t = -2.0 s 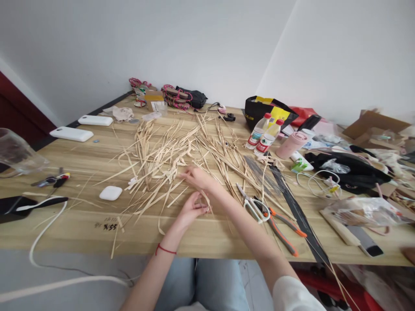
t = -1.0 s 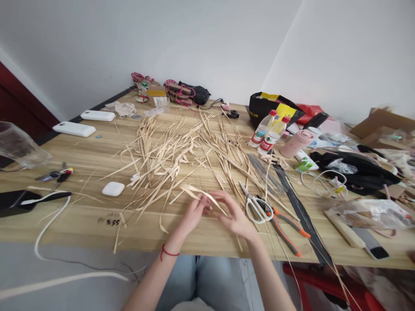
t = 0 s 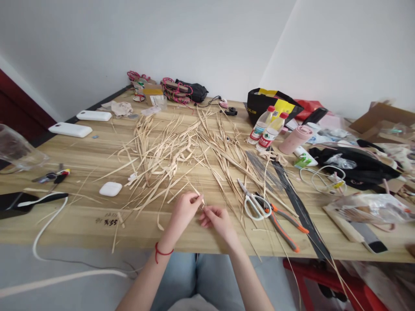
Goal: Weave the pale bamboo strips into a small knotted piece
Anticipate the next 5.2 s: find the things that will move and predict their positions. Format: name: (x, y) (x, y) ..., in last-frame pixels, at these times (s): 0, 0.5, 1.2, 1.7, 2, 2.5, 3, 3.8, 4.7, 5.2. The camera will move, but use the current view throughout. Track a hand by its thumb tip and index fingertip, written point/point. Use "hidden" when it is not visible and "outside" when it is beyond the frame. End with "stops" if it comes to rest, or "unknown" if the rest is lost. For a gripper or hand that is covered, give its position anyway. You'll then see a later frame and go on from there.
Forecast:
small knotted piece of pale bamboo strips: (203, 204) (205, 206) (204, 206) (202, 205) (201, 205) (200, 206) (197, 208) stops
left hand: (204, 197)/(200, 207) (205, 199)/(205, 205) (203, 198)/(203, 203) (202, 198)/(202, 203) (200, 200)/(200, 204) (195, 200)/(194, 201) (196, 198)/(192, 195) (198, 200)/(198, 197) (196, 201)/(198, 200) (198, 211)/(198, 199)
right hand: (203, 208)/(201, 214) (200, 211)/(201, 212) (203, 218)/(204, 214) (202, 215)/(201, 213) (202, 210)/(201, 212) (201, 209)/(200, 210) (200, 210)/(199, 213) (203, 203)/(200, 212) (231, 166)/(233, 163) (221, 181)/(214, 179)

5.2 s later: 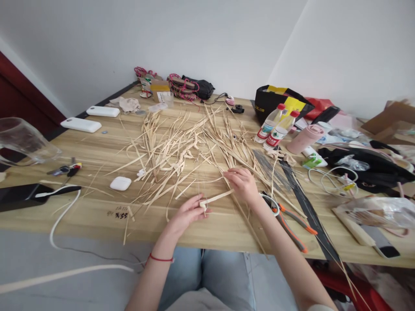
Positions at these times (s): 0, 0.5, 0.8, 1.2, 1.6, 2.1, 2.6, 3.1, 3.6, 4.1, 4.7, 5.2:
right hand: (229, 178)/(222, 177) (237, 180)/(231, 180) (238, 180)/(231, 179) (232, 181)/(226, 180) (226, 180)/(222, 181) (214, 198)/(203, 195) (228, 167)/(229, 167) (235, 160)/(235, 159) (238, 160)/(238, 162) (250, 154)/(247, 153) (231, 180)/(222, 175) (230, 180)/(220, 177)

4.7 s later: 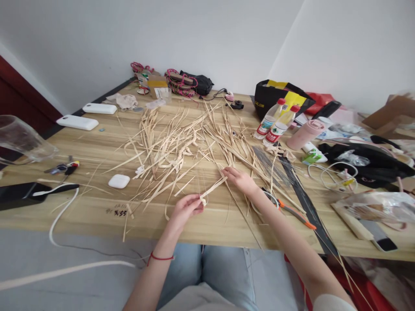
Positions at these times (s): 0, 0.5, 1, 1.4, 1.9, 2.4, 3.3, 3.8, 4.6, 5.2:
small knotted piece of pale bamboo strips: (203, 200) (203, 200) (202, 198) (202, 198) (202, 198) (202, 200) (202, 199) (202, 199) (203, 197) (204, 190)
left hand: (203, 201)/(201, 197) (206, 203)/(202, 197) (203, 199)/(201, 196) (203, 200)/(203, 195) (202, 201)/(201, 196) (205, 201)/(201, 197) (205, 200)/(201, 197) (205, 200)/(202, 196) (204, 199)/(202, 196) (206, 191)/(204, 188)
right hand: (230, 177)/(221, 172) (229, 177)/(219, 174) (225, 180)/(215, 178) (216, 186)/(209, 185) (209, 196)/(209, 196) (204, 197)/(203, 198) (203, 196)/(204, 200) (204, 195)/(204, 199) (202, 203)/(204, 199) (206, 193)/(205, 189)

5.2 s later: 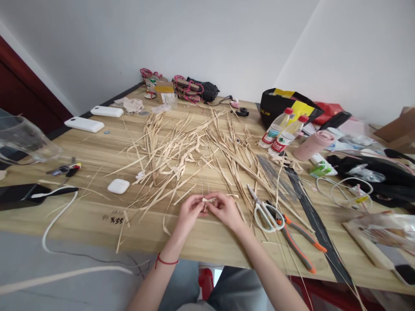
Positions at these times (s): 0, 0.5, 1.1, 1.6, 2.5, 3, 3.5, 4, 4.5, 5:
left hand: (207, 202)/(205, 198) (209, 204)/(205, 200) (205, 203)/(198, 195) (205, 203)/(197, 198) (205, 204)/(198, 199) (206, 205)/(200, 200) (203, 204)/(195, 201) (207, 207)/(204, 202) (205, 207)/(208, 204) (205, 206)/(209, 201)
right hand: (207, 205)/(206, 200) (209, 201)/(217, 200) (207, 204)/(209, 200) (207, 202)/(209, 199) (208, 203)/(207, 199) (208, 203)/(208, 197) (206, 204)/(208, 198) (207, 202)/(209, 196) (205, 204)/(206, 198) (209, 203)/(204, 200)

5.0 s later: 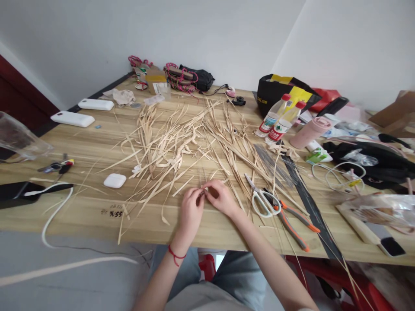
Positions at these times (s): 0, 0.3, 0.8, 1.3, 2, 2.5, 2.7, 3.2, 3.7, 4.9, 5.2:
left hand: (203, 196)/(207, 191) (203, 194)/(206, 190) (203, 195)/(203, 194) (198, 196)/(197, 199) (199, 194)/(199, 185) (199, 192)/(197, 189) (203, 195)/(202, 191) (204, 196)/(203, 192) (203, 196)/(203, 192) (201, 197)/(202, 189) (204, 197)/(203, 188)
right hand: (207, 193)/(202, 190) (206, 191)/(205, 186) (207, 192)/(203, 187) (210, 189)/(204, 187) (211, 188)/(206, 182) (211, 188)/(204, 180) (210, 188)/(206, 180) (215, 191)/(207, 183) (213, 189)/(208, 185) (208, 202)/(201, 183) (209, 201)/(201, 183)

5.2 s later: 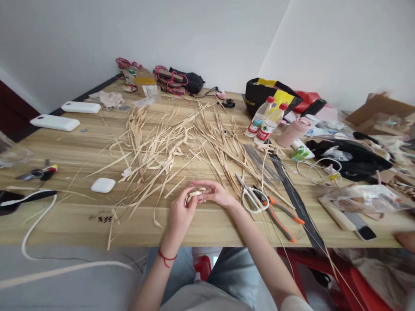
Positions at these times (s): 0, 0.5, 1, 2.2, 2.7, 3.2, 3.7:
left hand: (195, 197)/(194, 189) (193, 199)/(190, 208) (190, 200)/(189, 200) (192, 198)/(191, 193) (196, 195)/(193, 193) (193, 200)/(188, 193) (195, 201)/(192, 201)

